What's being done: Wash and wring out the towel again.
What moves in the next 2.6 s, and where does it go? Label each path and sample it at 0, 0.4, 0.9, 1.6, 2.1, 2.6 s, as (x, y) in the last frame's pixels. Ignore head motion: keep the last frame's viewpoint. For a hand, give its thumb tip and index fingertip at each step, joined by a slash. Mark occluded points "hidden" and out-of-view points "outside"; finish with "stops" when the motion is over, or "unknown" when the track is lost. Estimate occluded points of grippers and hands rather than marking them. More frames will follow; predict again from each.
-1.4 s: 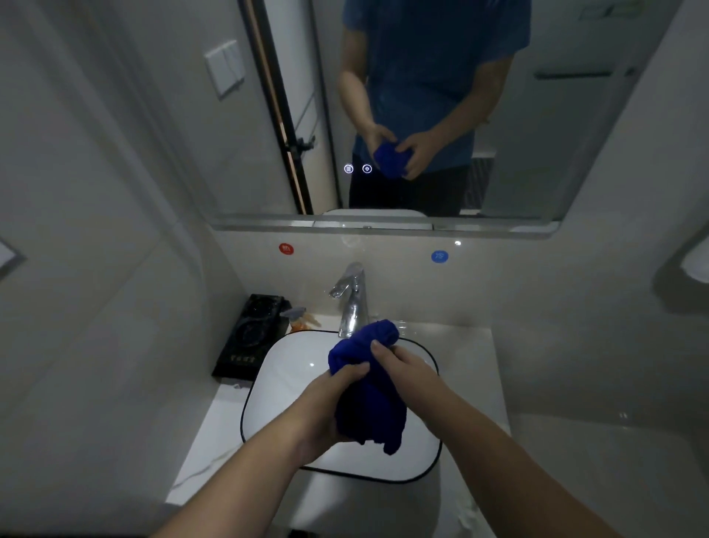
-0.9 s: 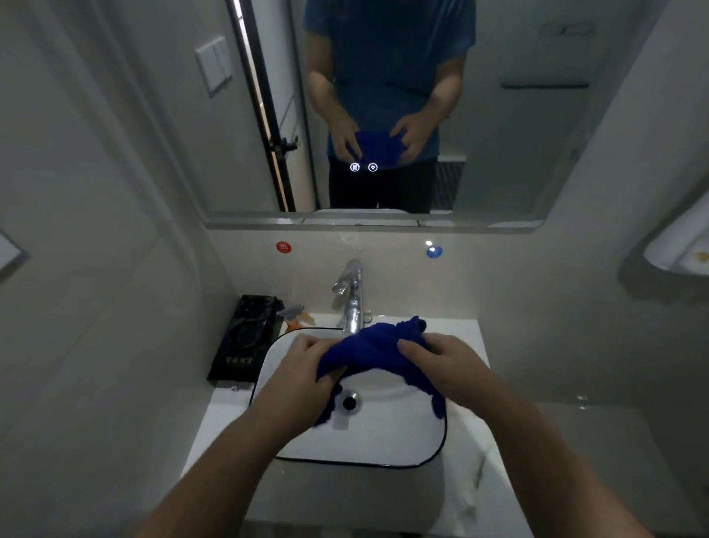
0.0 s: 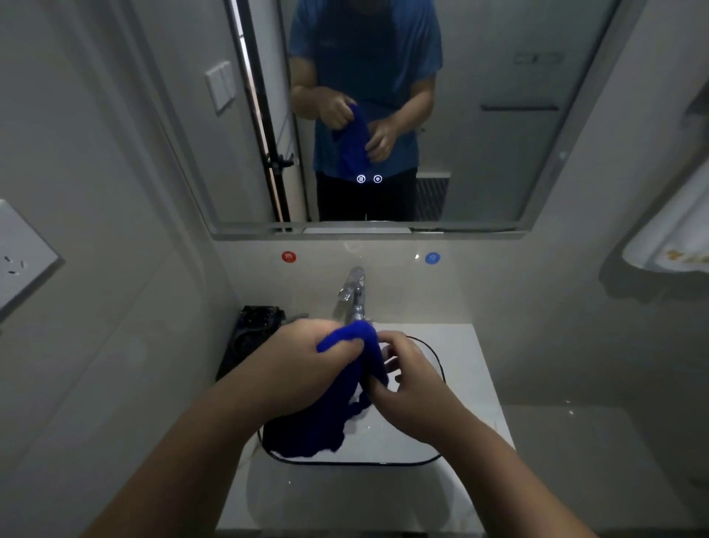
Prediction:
blue towel: (332, 394) (394, 358) (404, 403) (427, 379) (372, 392) (456, 398)
left hand: (353, 335)/(347, 364) (350, 343)/(348, 338) (345, 354)/(334, 374) (354, 381)/(363, 391) (371, 392)/(376, 402) (432, 372)/(428, 369)
right hand: (368, 377)/(360, 353) (417, 342)/(419, 363) (478, 414)/(464, 409) (491, 311)/(485, 313) (375, 415)/(359, 396) (469, 393)/(467, 396)

